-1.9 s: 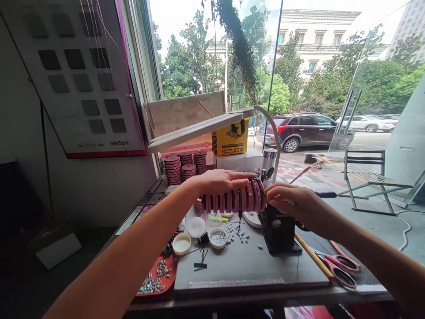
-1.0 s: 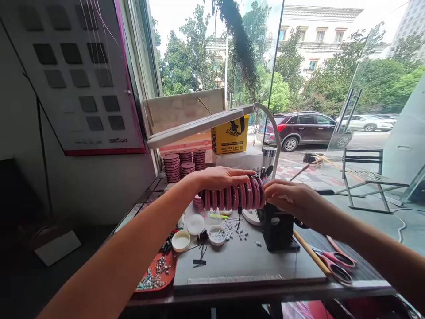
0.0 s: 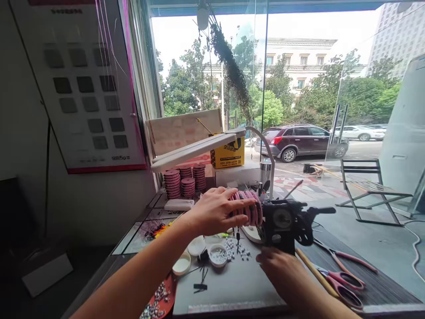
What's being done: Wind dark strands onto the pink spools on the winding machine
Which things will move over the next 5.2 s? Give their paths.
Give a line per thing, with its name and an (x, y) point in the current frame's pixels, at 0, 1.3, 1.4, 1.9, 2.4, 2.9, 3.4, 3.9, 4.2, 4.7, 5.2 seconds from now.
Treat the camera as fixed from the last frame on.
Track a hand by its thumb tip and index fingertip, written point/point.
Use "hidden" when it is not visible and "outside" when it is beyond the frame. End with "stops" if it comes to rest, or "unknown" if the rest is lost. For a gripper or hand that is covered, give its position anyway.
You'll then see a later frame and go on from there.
left hand: (251, 219)/(256, 201) (248, 203)/(254, 195) (248, 203)/(254, 195) (245, 193)/(250, 192) (245, 193)/(250, 192) (246, 193)/(250, 192) (246, 191)/(250, 191) (245, 191)/(250, 191) (242, 190)/(247, 190) (230, 197)/(239, 194) (225, 198)/(234, 194)
right hand: (273, 264)/(261, 271) (259, 204)/(263, 214) (259, 202)/(264, 212) (261, 213)/(264, 219) (257, 214)/(258, 223) (259, 216)/(260, 225) (258, 214)/(263, 222) (258, 215)/(263, 223) (262, 244)/(262, 251) (272, 266)/(262, 273) (250, 223)/(254, 235)

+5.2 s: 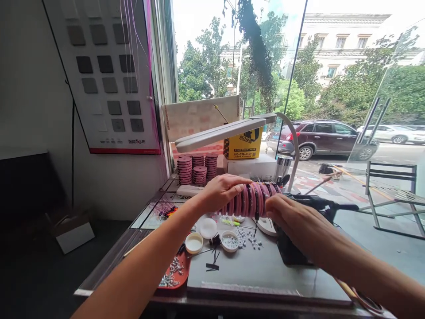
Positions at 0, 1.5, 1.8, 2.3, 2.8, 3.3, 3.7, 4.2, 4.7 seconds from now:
right hand: (270, 213)/(273, 225) (252, 198)/(257, 207) (253, 199)/(260, 210) (252, 203)/(258, 211) (255, 228)/(256, 234) (268, 248)/(260, 256) (263, 244)/(256, 252) (252, 200)/(252, 206) (245, 198)/(249, 207)

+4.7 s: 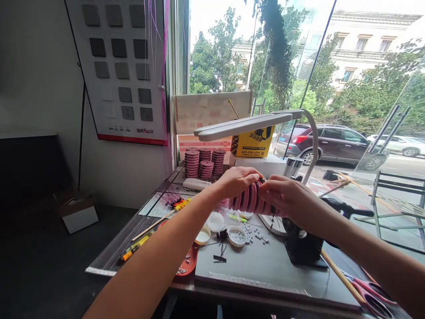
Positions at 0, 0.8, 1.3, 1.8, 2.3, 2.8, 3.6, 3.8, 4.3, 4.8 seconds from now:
right hand: (260, 192)/(263, 202) (262, 196)/(267, 205) (269, 238)/(264, 243) (276, 243)/(266, 251) (259, 188)/(257, 193) (255, 190)/(256, 197) (238, 195)/(245, 208) (239, 195)/(245, 209) (238, 197)/(243, 208) (242, 204)/(245, 212)

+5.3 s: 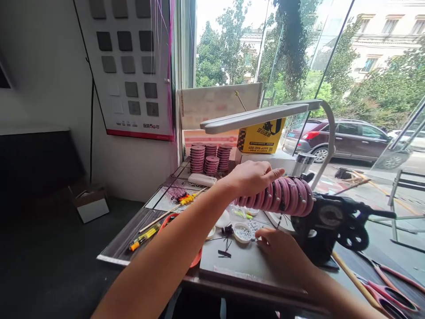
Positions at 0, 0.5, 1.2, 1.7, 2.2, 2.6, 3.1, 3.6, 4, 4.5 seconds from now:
left hand: (286, 169)/(267, 182) (284, 173)/(271, 178) (273, 200)/(282, 176) (275, 191)/(277, 171) (275, 192)/(278, 171) (275, 191)/(278, 171) (274, 191)/(277, 171) (279, 185)/(275, 171) unknown
right hand: (262, 238)/(258, 243) (264, 237)/(258, 242) (307, 204)/(303, 209) (288, 190)/(287, 197) (286, 192)/(286, 197) (287, 192)/(287, 198) (286, 197)/(289, 205) (288, 192)/(288, 196) (287, 193)/(289, 198) (287, 196)/(293, 200)

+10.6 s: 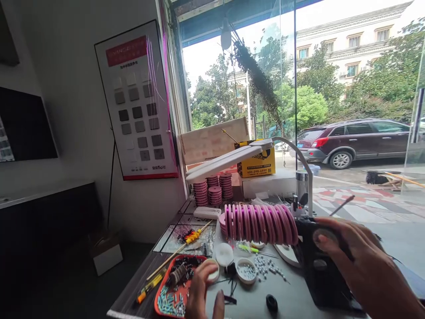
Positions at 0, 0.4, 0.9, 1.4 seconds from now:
right hand: (324, 242)/(315, 227) (289, 216)/(278, 207) (292, 208)/(283, 201) (304, 226)/(289, 214)

